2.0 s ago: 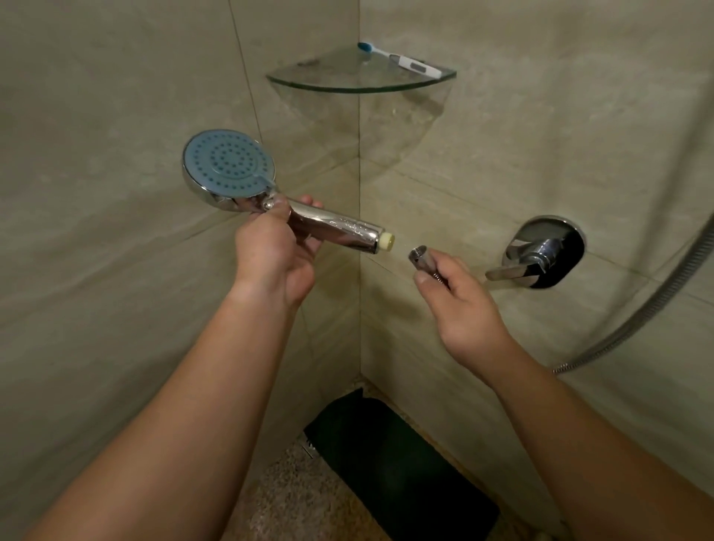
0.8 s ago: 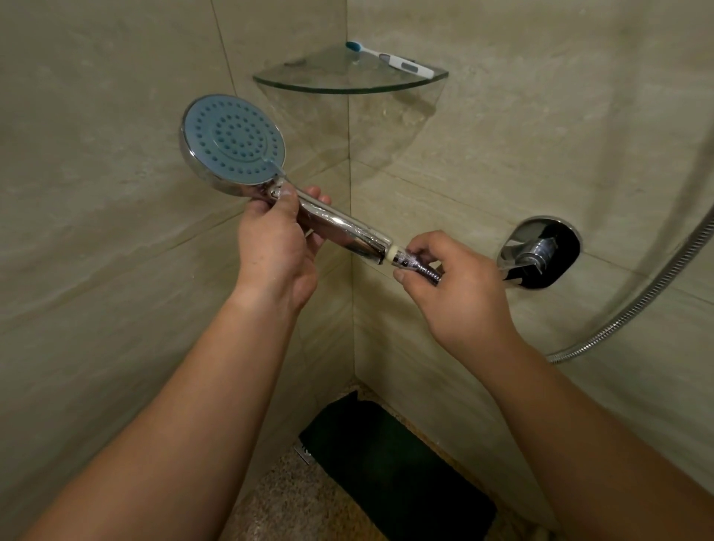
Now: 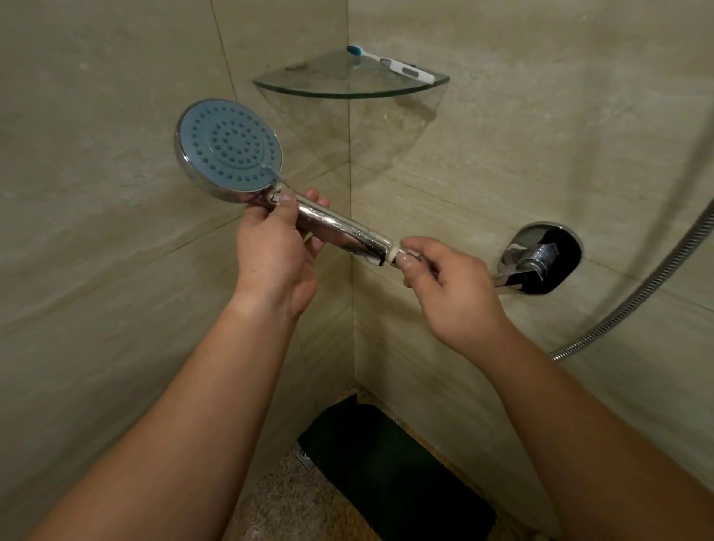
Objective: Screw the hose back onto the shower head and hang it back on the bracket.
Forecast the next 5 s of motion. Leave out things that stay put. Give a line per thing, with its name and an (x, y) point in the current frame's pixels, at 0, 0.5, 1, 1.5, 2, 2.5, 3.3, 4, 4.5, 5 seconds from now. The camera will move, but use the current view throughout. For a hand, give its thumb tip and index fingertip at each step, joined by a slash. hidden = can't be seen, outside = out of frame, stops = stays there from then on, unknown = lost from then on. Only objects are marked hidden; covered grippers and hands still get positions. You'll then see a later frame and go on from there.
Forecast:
chrome shower head with blue face: (274, 193) (281, 193) (281, 192) (279, 190) (280, 187) (281, 183) (285, 186) stops
flexible metal shower hose: (634, 303) (617, 277) (617, 281) (629, 305) (615, 283) (606, 266) (614, 277) (612, 270) (613, 273) (592, 273)
left hand: (289, 195)/(294, 187) (296, 195)/(301, 188) (296, 195)/(302, 188) (293, 192)/(300, 186) (294, 190)/(301, 183) (295, 186)/(302, 178) (299, 188)/(305, 180) stops
right hand: (401, 255)/(397, 245) (395, 271)/(402, 255) (399, 281)/(412, 263) (411, 255)/(408, 279) (395, 269)/(407, 262) (402, 260)/(407, 271) (398, 270)/(407, 267) (400, 265)/(406, 272) (394, 266)/(404, 274) (397, 254)/(405, 283)

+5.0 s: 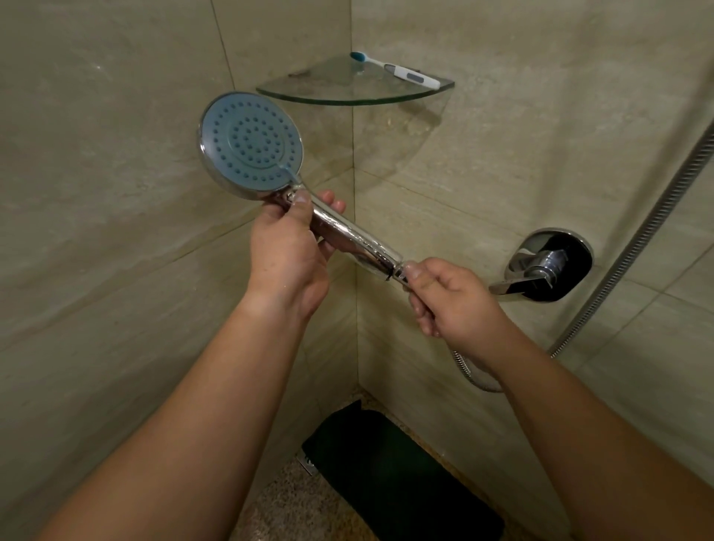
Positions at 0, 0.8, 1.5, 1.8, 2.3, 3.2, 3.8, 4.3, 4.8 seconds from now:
chrome shower head with blue face: (290, 193) (300, 190) (334, 226) (343, 256) (359, 273) (317, 283) (313, 287) (315, 284) (309, 285)
flexible metal shower hose: (608, 284) (622, 308) (629, 293) (622, 250) (609, 223) (615, 252) (600, 235) (609, 240) (609, 250)
left hand: (304, 196)/(312, 186) (314, 198)/(322, 188) (354, 240)/(356, 229) (367, 268)/(355, 261) (386, 283)/(370, 267) (350, 285)/(331, 292) (344, 287)/(326, 296) (347, 286)/(329, 293) (341, 285)/(323, 296)
right hand: (403, 264)/(411, 294) (409, 265)/(411, 298) (426, 301)/(419, 333) (485, 306)/(487, 304) (517, 275)/(513, 278) (528, 275)/(509, 290) (513, 272)/(496, 278) (530, 270)/(504, 287) (531, 271)/(505, 289)

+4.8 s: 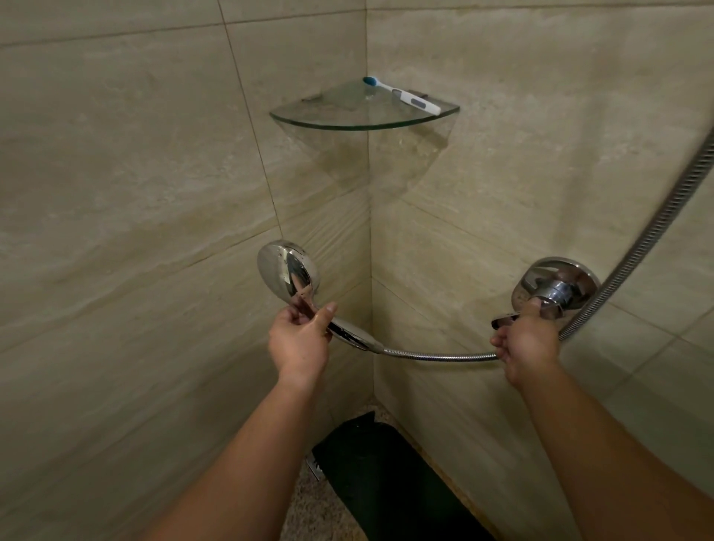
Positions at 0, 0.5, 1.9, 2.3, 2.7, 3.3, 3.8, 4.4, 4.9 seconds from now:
chrome shower head with blue face: (303, 298) (303, 298) (420, 286) (424, 300) (430, 291) (473, 175) (480, 162) (484, 108) (490, 67)
flexible metal shower hose: (611, 287) (594, 269) (564, 314) (555, 277) (579, 307) (533, 169) (576, 217) (648, 387) (591, 201)
left hand: (332, 301)/(319, 309) (335, 300)/(320, 310) (356, 326)/(362, 316) (372, 327)/(376, 317) (385, 329)/(390, 319) (499, 229)/(483, 229) (448, 234)/(461, 213) (476, 138)/(483, 111) (480, 78)/(494, 57)
right hand: (535, 300)/(509, 317) (514, 301)/(496, 305) (420, 361)/(430, 369) (432, 373)/(443, 382) (430, 370)/(444, 377) (430, 284)/(474, 268) (410, 265)/(414, 245) (447, 179)/(479, 163) (475, 113)/(473, 98)

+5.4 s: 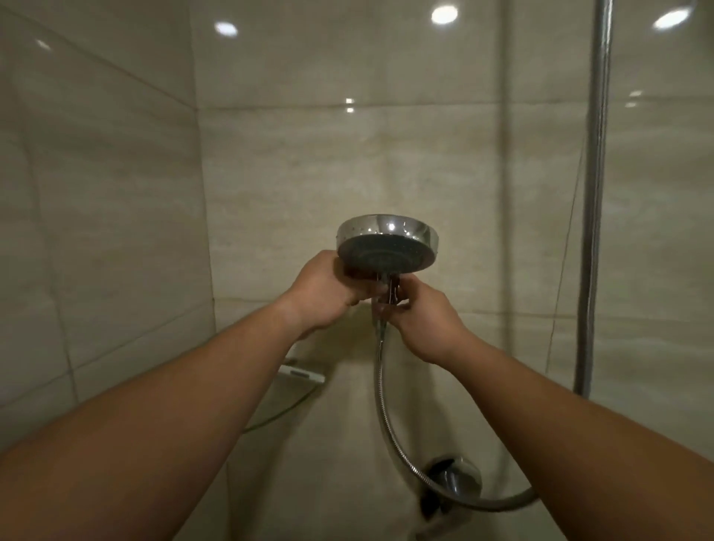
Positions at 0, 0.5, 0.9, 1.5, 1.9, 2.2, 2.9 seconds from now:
chrome shower head with blue face: (387, 265) (402, 155) (409, 11) outside outside outside outside
flexible metal shower hose: (519, 501) (492, 482) (385, 294) (378, 145) (372, 132) (383, 117) (374, 142)
left hand: (382, 289)/(380, 276) (395, 185)/(400, 177) (399, 58)/(393, 52) outside outside outside outside
right hand: (378, 303)/(379, 282) (388, 204)/(392, 182) (390, 85)/(401, 67) outside outside outside outside

